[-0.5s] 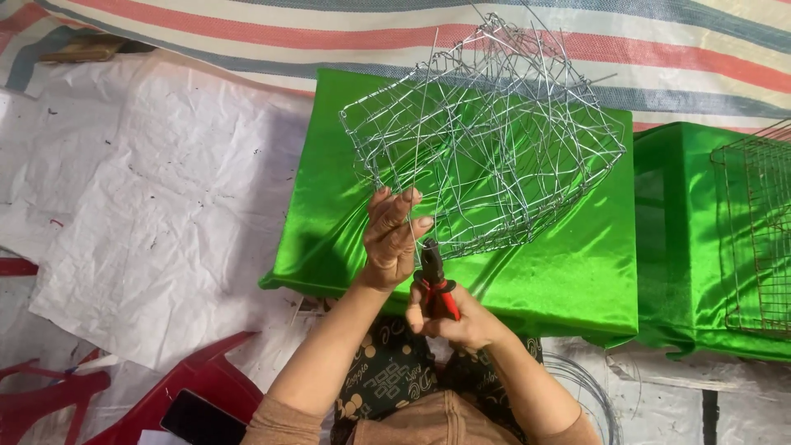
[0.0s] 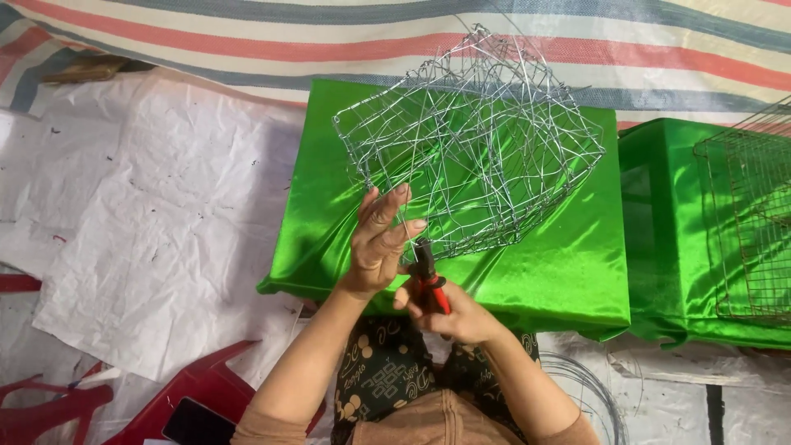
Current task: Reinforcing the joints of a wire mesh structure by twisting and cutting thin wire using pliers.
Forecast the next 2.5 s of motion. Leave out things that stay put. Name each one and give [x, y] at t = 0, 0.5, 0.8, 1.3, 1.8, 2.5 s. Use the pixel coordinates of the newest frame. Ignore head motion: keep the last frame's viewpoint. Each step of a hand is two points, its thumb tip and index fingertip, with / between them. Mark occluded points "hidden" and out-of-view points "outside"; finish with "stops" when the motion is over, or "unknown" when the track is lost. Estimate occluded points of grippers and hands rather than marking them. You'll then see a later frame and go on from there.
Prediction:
red-handled pliers: [430, 277] [491, 330] [445, 307] [428, 286] [432, 281] [432, 276]
left hand: [408, 238]/[428, 226] [414, 263]/[415, 249] [414, 257]/[408, 249] [411, 259]/[401, 244] [408, 259]/[403, 251] [403, 246]/[403, 236]
right hand: [417, 327]/[400, 298] [469, 364]/[474, 301] [434, 341]/[427, 287] [412, 318]/[419, 253] [422, 316]/[411, 264] [419, 314]/[407, 274]

